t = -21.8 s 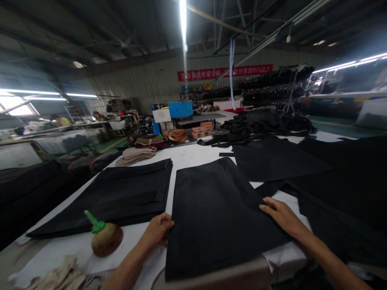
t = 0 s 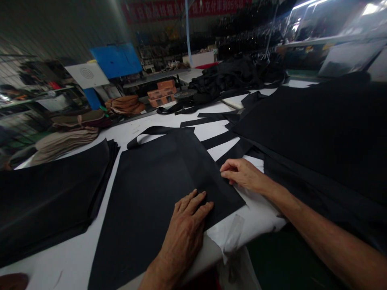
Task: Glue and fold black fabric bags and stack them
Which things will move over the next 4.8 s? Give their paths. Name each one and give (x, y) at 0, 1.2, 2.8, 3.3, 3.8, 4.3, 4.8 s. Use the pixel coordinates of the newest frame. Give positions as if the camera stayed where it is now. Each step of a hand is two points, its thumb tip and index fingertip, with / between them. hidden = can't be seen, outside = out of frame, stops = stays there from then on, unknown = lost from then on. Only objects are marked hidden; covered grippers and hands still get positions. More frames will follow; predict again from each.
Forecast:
black webbing strap: (189, 143) (183, 143) (154, 136) (132, 156) (117, 169) stops
left hand: (200, 215)/(214, 205) (208, 229)/(219, 219) unknown
right hand: (222, 174)/(221, 174) (224, 201)/(227, 200) (124, 144)/(128, 144) (113, 183)/(120, 183) (140, 236)/(121, 247) (141, 257)/(130, 259) (146, 253)/(129, 261)

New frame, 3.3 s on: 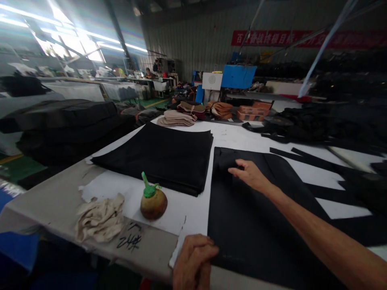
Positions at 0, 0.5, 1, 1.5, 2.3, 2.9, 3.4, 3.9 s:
black webbing strap: (242, 155) (249, 164) (251, 165) stops
left hand: (205, 255)/(219, 255) (198, 232)/(201, 226) (207, 241)/(218, 238) (218, 259)/(237, 256) (215, 263)/(235, 256) stops
right hand: (229, 170)/(232, 173) (253, 232)/(234, 228) (252, 251)/(238, 243) (257, 252)/(237, 245) (247, 254)/(239, 240) (248, 251)/(240, 239) (247, 257)/(239, 238) (263, 277)/(239, 260)

